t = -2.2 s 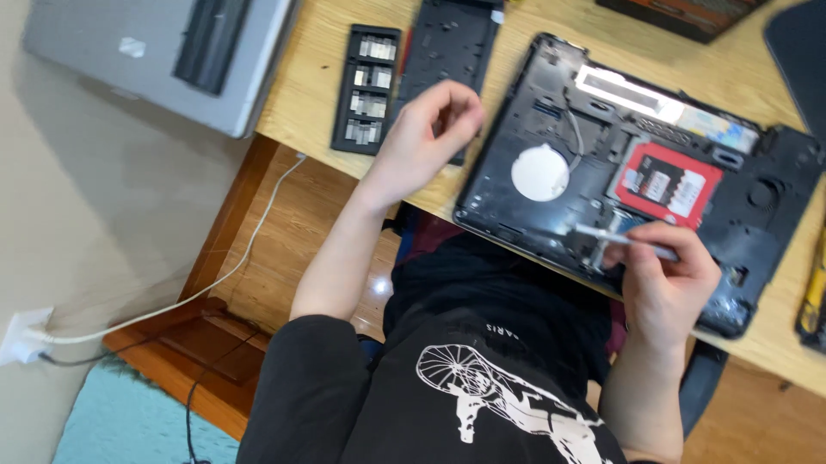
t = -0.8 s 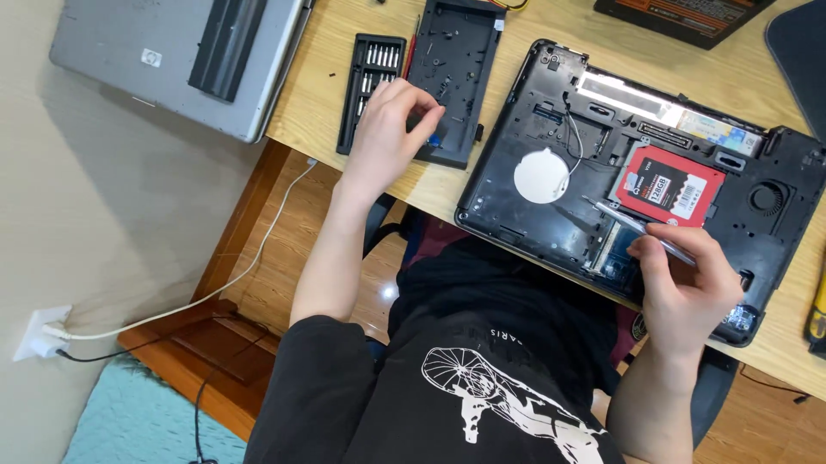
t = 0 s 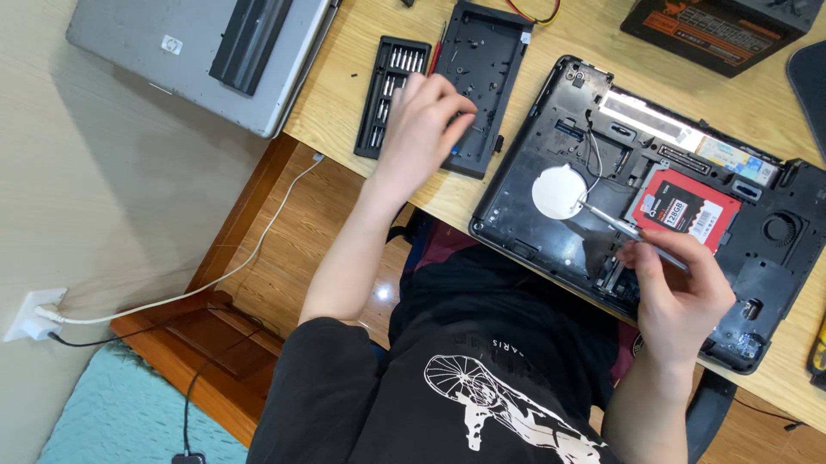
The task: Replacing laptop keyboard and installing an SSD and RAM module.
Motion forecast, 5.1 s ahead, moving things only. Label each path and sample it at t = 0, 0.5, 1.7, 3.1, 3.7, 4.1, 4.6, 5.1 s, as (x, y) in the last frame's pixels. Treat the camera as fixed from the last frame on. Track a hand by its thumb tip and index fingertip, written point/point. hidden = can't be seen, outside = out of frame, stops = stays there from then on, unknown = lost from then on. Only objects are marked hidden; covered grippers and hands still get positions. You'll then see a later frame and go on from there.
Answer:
silver precision screwdriver: (634, 233) (629, 240) (654, 298) (667, 313) (719, 260) (692, 233) (690, 228) (700, 240)
left hand: (473, 115)/(468, 107) (490, 105)/(488, 96) (596, 244)/(600, 254) (626, 302)/(650, 275) (627, 210)/(660, 168) (623, 214)/(654, 170) (626, 215)/(653, 172) (632, 213)/(668, 170)
right hand: (644, 244)/(649, 237) (637, 252)/(641, 242) (669, 312)/(686, 307) (690, 319)/(685, 309) (726, 269)/(732, 254) (694, 248)/(699, 229) (689, 248)/(690, 224) (667, 227)/(677, 212)

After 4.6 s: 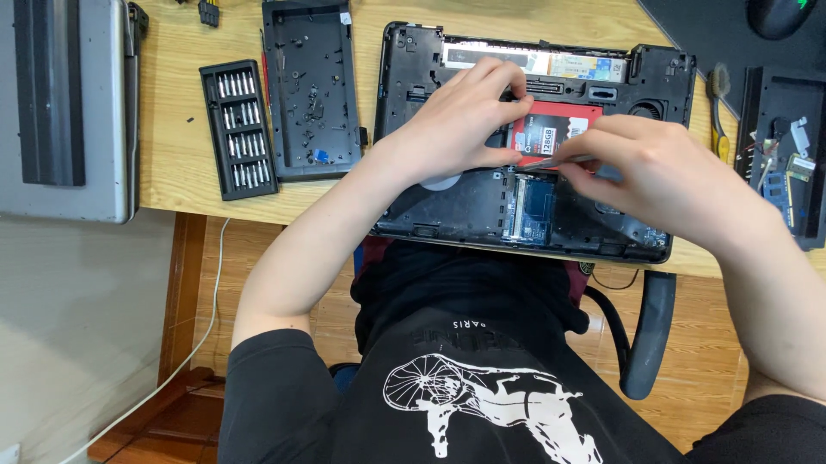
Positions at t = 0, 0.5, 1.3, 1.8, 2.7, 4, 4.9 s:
silver precision screwdriver: (565, 160) (579, 168) (601, 181) (597, 189) (595, 192) (554, 203) (559, 204)
left hand: (514, 161)/(521, 109) (517, 159)/(533, 103) (492, 182)/(490, 175) (496, 183)/(500, 171) (308, 146)/(295, 140) (279, 109)/(283, 86) (285, 102)/(281, 83)
right hand: (571, 180)/(564, 156) (542, 169)/(547, 150) (606, 194)/(605, 174) (591, 203)/(591, 184) (606, 197)/(604, 187) (576, 198)/(572, 196) (579, 199)/(575, 197)

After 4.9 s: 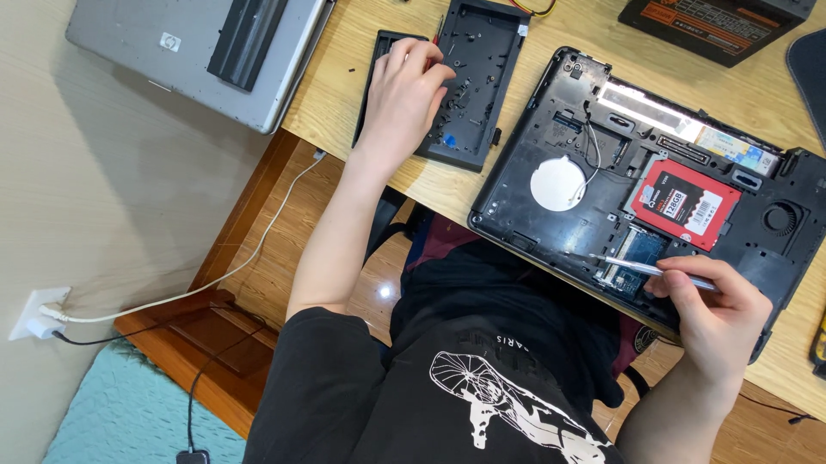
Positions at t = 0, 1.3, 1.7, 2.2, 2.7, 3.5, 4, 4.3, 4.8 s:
silver precision screwdriver: (648, 269) (642, 278) (681, 294) (697, 306) (687, 305) (687, 306) (726, 298) (712, 262) (679, 233)
left hand: (443, 89)/(449, 73) (526, 135)/(523, 129) (616, 229)/(619, 228) (625, 245)/(632, 251) (622, 247)/(630, 249) (629, 269)/(644, 257) (616, 216)/(650, 200) (579, 201)/(620, 206) (578, 203)/(614, 209)
right hand: (670, 271)/(667, 268) (663, 281)/(661, 271) (688, 303)/(693, 293) (704, 313)/(732, 314) (692, 311)/(719, 313) (700, 307)/(706, 302) (757, 305)/(754, 302) (723, 264)/(732, 252) (676, 236)/(688, 231)

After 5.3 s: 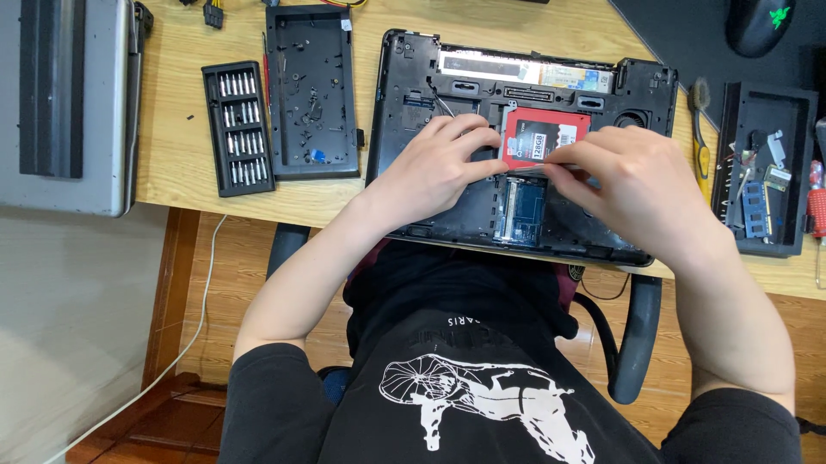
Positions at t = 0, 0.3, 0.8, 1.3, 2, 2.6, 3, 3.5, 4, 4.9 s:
silver precision screwdriver: (549, 166) (531, 164) hidden hidden hidden (526, 161) (533, 158) (555, 151) (556, 194) hidden
left hand: (470, 172)/(504, 163) (471, 172)/(505, 162) (470, 175)/(504, 163) (471, 175)/(504, 164) (475, 177)/(507, 163) (487, 178)/(507, 159) (493, 182)/(506, 162) (503, 178)/(501, 161) (309, 142)/(290, 135) (280, 171)/(297, 163)
right hand: (551, 171)/(561, 163) (539, 170)/(547, 154) (521, 166)/(540, 145) (525, 165)/(569, 157) (520, 167)/(544, 156) (529, 167)/(531, 130) (535, 166)/(541, 145) (552, 170)/(551, 143) (574, 195)/(575, 189) (490, 425)/(491, 429)

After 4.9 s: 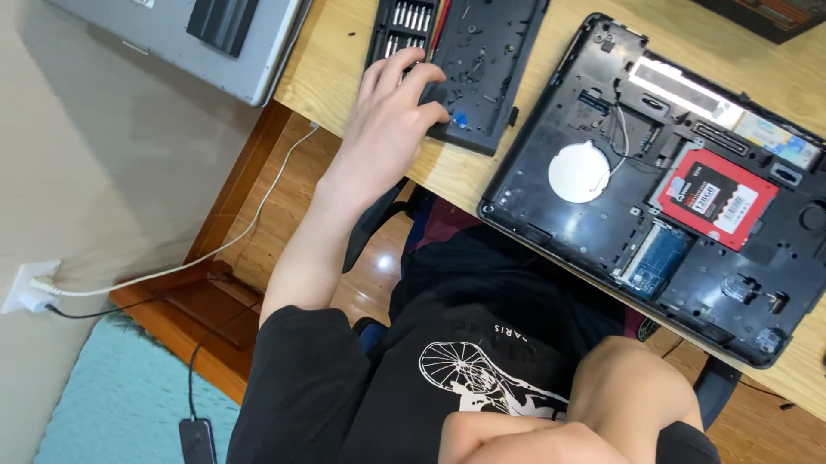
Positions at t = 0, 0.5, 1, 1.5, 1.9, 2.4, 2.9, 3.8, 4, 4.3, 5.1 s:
silver precision screwdriver: hidden hidden (449, 360) (481, 338) (500, 334) (614, 282) (665, 268) (684, 284) (663, 280) (655, 273) (648, 280)
left hand: (419, 118)/(439, 117) (433, 133)/(462, 130) (445, 132)/(472, 128) (464, 121)/(474, 111) (483, 131)/(481, 124) (492, 113)/(488, 107) (622, 305)/(637, 297) (608, 207)/(614, 214) (598, 197)/(601, 205) (595, 207)/(598, 211) (592, 220)/(586, 218)
right hand: (530, 448)/(527, 452) (545, 449)/outside (503, 351)/(449, 349) (525, 337)/(474, 325) (541, 334)/(494, 319) (645, 306)/(607, 285) (659, 289)/(679, 266) (687, 292)/(706, 279) (676, 291)/(697, 287) (671, 283)/(690, 279) (661, 295)/(677, 286)

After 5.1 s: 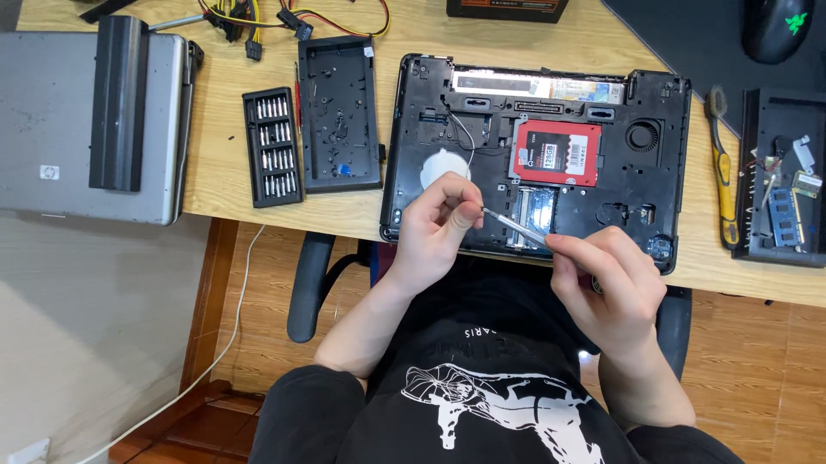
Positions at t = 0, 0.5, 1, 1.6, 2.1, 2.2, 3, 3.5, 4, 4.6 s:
silver precision screwdriver: (539, 240) (549, 241) (586, 233) (583, 176) (569, 169) (564, 169) (590, 172) (613, 177) (621, 190) (574, 267)
left hand: (475, 210)/(477, 209) (481, 222)/(482, 211) (511, 232)/(517, 194) (485, 182)/(512, 171) (486, 181)/(512, 174) (488, 179)/(512, 174) (498, 184)/(515, 170) (495, 182)/(499, 180) (509, 189)/(508, 179) (523, 256)/(524, 245)
right hand: (558, 247)/(558, 235) (571, 242)/(568, 231) (607, 233)/(600, 226) (587, 177)/(587, 166) (575, 176)/(575, 161) (572, 177)/(572, 161) (591, 176)/(595, 163) (618, 174)/(621, 168) (627, 187)/(628, 180) (583, 265)/(583, 258)

